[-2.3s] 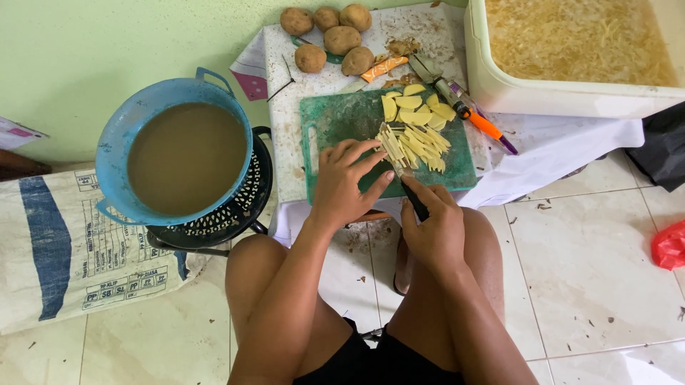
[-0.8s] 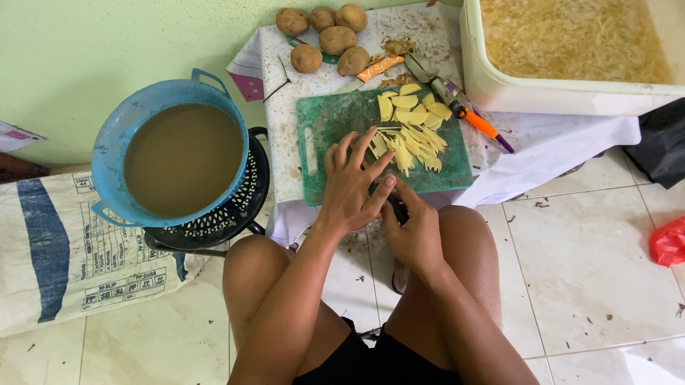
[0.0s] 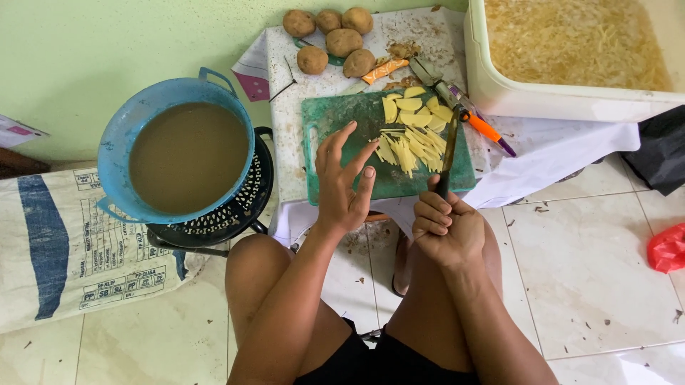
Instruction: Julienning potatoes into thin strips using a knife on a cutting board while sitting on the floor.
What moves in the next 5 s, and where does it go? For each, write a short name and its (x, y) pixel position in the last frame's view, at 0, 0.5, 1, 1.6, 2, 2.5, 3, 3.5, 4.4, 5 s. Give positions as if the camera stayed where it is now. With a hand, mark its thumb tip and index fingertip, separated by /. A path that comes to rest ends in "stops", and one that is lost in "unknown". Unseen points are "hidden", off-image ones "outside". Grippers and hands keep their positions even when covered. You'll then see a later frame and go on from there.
black-handled kitchen knife: (447, 166) (446, 153) (427, 94) (413, 97) (428, 90) (403, 144) (378, 192) (370, 188) (359, 189) (359, 187)
yellow potato slice: hidden hidden hidden hidden hidden (368, 173) (346, 164) stops
left hand: (369, 168)/(381, 141) (364, 159)/(370, 135) (342, 143)/(347, 124) (331, 142)/(344, 124) (343, 140)/(338, 121) (363, 174)/(365, 169) (340, 166)/(339, 148) (342, 168)/(346, 166) stops
right hand: (451, 191)/(441, 176) (428, 168)/(433, 179) (436, 124)/(447, 126) (433, 127)/(434, 124) (429, 126)/(433, 125) (381, 185)/(399, 190) (395, 209)/(389, 195) (381, 210)/(373, 186) (371, 216)/(361, 189) (372, 218)/(362, 190)

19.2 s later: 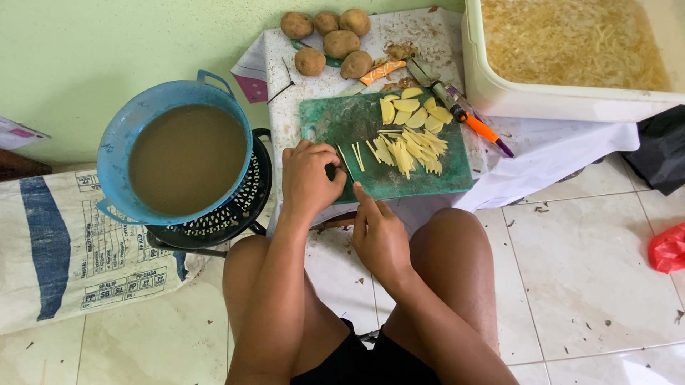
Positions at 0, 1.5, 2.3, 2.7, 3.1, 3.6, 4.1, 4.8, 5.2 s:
black-handled kitchen knife: (353, 181) (351, 180) (352, 182) (354, 185) (354, 186) (363, 188) (350, 190) (386, 179) (405, 172)
left hand: (337, 172)/(339, 168) (336, 169)/(337, 168) (335, 168)/(339, 166) (335, 168)/(338, 166) (337, 168)/(339, 160) (337, 167)/(339, 162) (314, 159)/(322, 156) (318, 162)/(326, 156) (393, 170)/(387, 152)
right hand: (364, 211)/(356, 185) (363, 209)/(355, 181) (363, 217)/(355, 189) (369, 216)/(358, 189) (366, 217)/(357, 190) (375, 217)/(365, 189) (366, 220)/(354, 194) (399, 204)/(390, 177) (411, 202)/(404, 179)

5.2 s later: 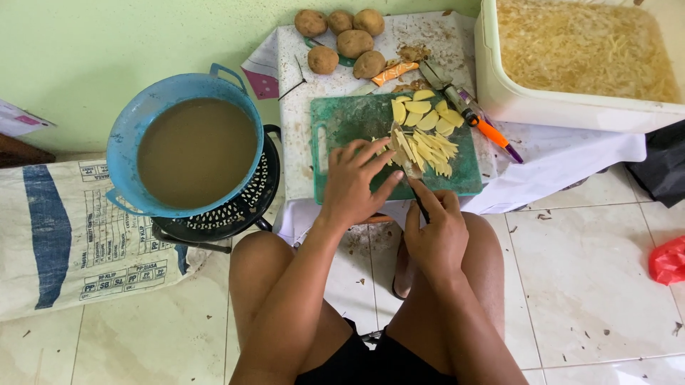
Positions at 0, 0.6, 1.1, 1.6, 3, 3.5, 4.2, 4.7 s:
black-handled kitchen knife: (412, 173) (407, 177) (405, 182) (402, 184) (395, 174) (399, 174) (368, 177) (360, 172)
left hand: (402, 171)/(396, 153) (407, 173)/(400, 151) (406, 173)/(400, 152) (410, 178)/(401, 153) (392, 165)/(385, 121) (382, 156)/(373, 138) (355, 154)/(354, 154) (347, 148)/(344, 147)
right hand: (417, 204)/(412, 181) (415, 209)/(408, 184) (409, 211)/(403, 188) (406, 210)/(399, 191) (413, 198)/(405, 180) (418, 194)/(403, 183) (405, 185)/(393, 181) (429, 111)/(431, 95)

